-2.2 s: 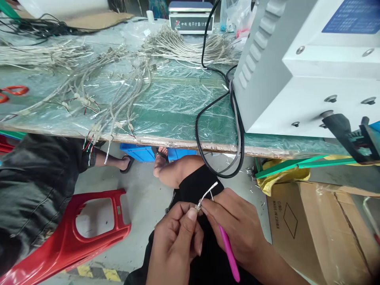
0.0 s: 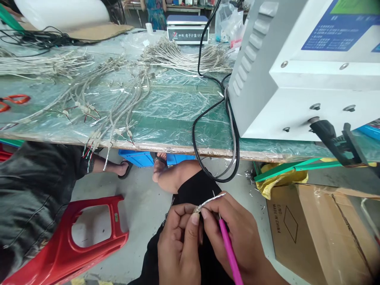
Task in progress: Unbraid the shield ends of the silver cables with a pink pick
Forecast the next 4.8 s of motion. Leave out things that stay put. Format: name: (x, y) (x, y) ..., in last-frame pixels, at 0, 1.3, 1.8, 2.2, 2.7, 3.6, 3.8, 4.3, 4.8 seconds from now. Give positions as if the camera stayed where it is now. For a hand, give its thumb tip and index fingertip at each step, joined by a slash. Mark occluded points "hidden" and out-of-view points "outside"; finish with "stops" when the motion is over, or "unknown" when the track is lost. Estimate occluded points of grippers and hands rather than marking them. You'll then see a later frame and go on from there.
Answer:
pink pick: (229, 250) (246, 236) (228, 250) (228, 248) (251, 233) (252, 246) (254, 245) (247, 239) (244, 237)
silver braided cable: (198, 210) (198, 209) (197, 207) (197, 203) (205, 209) (197, 203) (198, 204) (196, 201) (196, 201)
left hand: (199, 211)/(198, 213) (202, 212)/(201, 217) (195, 205)/(200, 226) (194, 201)/(198, 220) (207, 210)/(208, 220) (199, 205)/(202, 212) (199, 205)/(204, 210) (197, 202)/(201, 206) (198, 203)/(198, 205)
right hand: (208, 210)/(204, 221) (203, 208)/(198, 215) (208, 210)/(202, 214) (210, 209)/(204, 217) (212, 201)/(209, 208) (217, 213)/(216, 214) (214, 215)/(215, 217) (208, 207)/(210, 215) (207, 206)/(209, 214)

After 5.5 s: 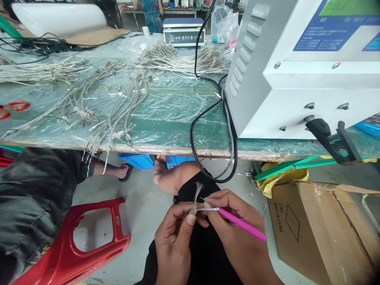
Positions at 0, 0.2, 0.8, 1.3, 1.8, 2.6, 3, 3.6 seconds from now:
pink pick: (239, 222) (279, 229) (245, 246) (244, 247) (241, 244) (254, 236) (275, 235) (276, 249)
silver braided cable: (194, 211) (200, 211) (210, 217) (209, 216) (211, 217) (201, 207) (207, 211) (208, 216)
left hand: (193, 213)/(198, 210) (198, 215)/(200, 214) (197, 220)/(213, 221) (198, 221)/(212, 218) (212, 216)/(211, 236) (194, 202)/(203, 226) (207, 209)/(207, 225) (213, 217)/(208, 223)
right hand: (208, 206)/(210, 214) (234, 201)/(237, 205) (224, 213)/(217, 213) (224, 213)/(222, 219) (224, 212)/(220, 216) (227, 202)/(225, 205) (235, 203)/(224, 202) (234, 217)/(227, 213)

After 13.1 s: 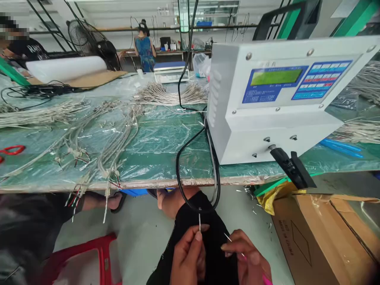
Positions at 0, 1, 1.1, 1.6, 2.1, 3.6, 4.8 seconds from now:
pink pick: (249, 263) (238, 245) (237, 247) (236, 245) (244, 254) (240, 254) (241, 247)
silver braided cable: (200, 231) (206, 231) (206, 231) (208, 233) (206, 238) (207, 234) (210, 236)
left hand: (203, 230)/(209, 227) (208, 228)/(209, 218) (209, 228)/(209, 218) (210, 230)/(206, 218) (208, 235)/(212, 232) (209, 232)/(214, 231) (214, 237)/(214, 231)
right hand: (245, 246)/(223, 248) (215, 229)/(214, 231) (216, 229)/(214, 232) (216, 227)/(212, 228) (219, 233)/(219, 235) (217, 233)/(215, 235) (220, 228)/(217, 230)

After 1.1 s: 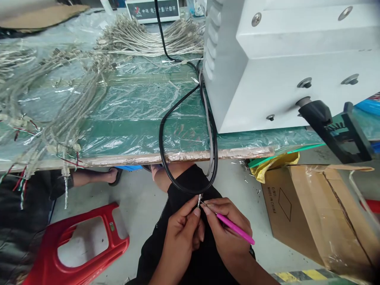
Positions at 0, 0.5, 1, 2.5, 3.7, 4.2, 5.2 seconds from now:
pink pick: (232, 226) (231, 225) (240, 234) (236, 236) (237, 227) (237, 236) (235, 249)
left hand: (200, 206)/(202, 194) (202, 209)/(199, 194) (199, 214)/(204, 208) (200, 210)/(206, 207) (206, 215)/(206, 207) (205, 214)/(205, 209) (205, 214)/(202, 205)
right hand: (208, 207)/(207, 212) (209, 205)/(205, 207) (212, 212)/(212, 215) (210, 212)/(208, 217) (214, 206)/(211, 209) (213, 213)/(210, 220) (212, 218)/(204, 217)

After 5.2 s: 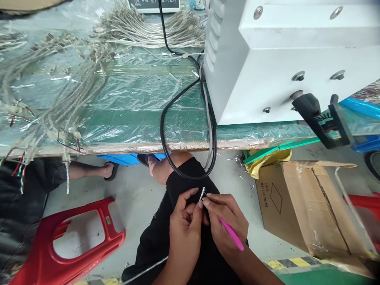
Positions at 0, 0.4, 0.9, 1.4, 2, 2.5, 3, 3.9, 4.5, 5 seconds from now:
pink pick: (230, 231) (228, 240) (228, 232) (234, 221) (230, 228) (231, 210) (236, 216) (233, 223) stops
left hand: (203, 201)/(199, 194) (203, 204)/(200, 198) (203, 200)/(199, 196) (202, 200)/(200, 198) (201, 203)/(196, 200) (202, 204)/(199, 202) (202, 205)/(200, 197) (203, 204)/(201, 203) stops
right hand: (209, 205)/(202, 204) (205, 206)/(197, 212) (206, 204)/(199, 209) (215, 197)/(208, 198) (207, 205)/(199, 211) (213, 194)/(206, 199) (213, 198)/(209, 201) (210, 203)/(205, 208) stops

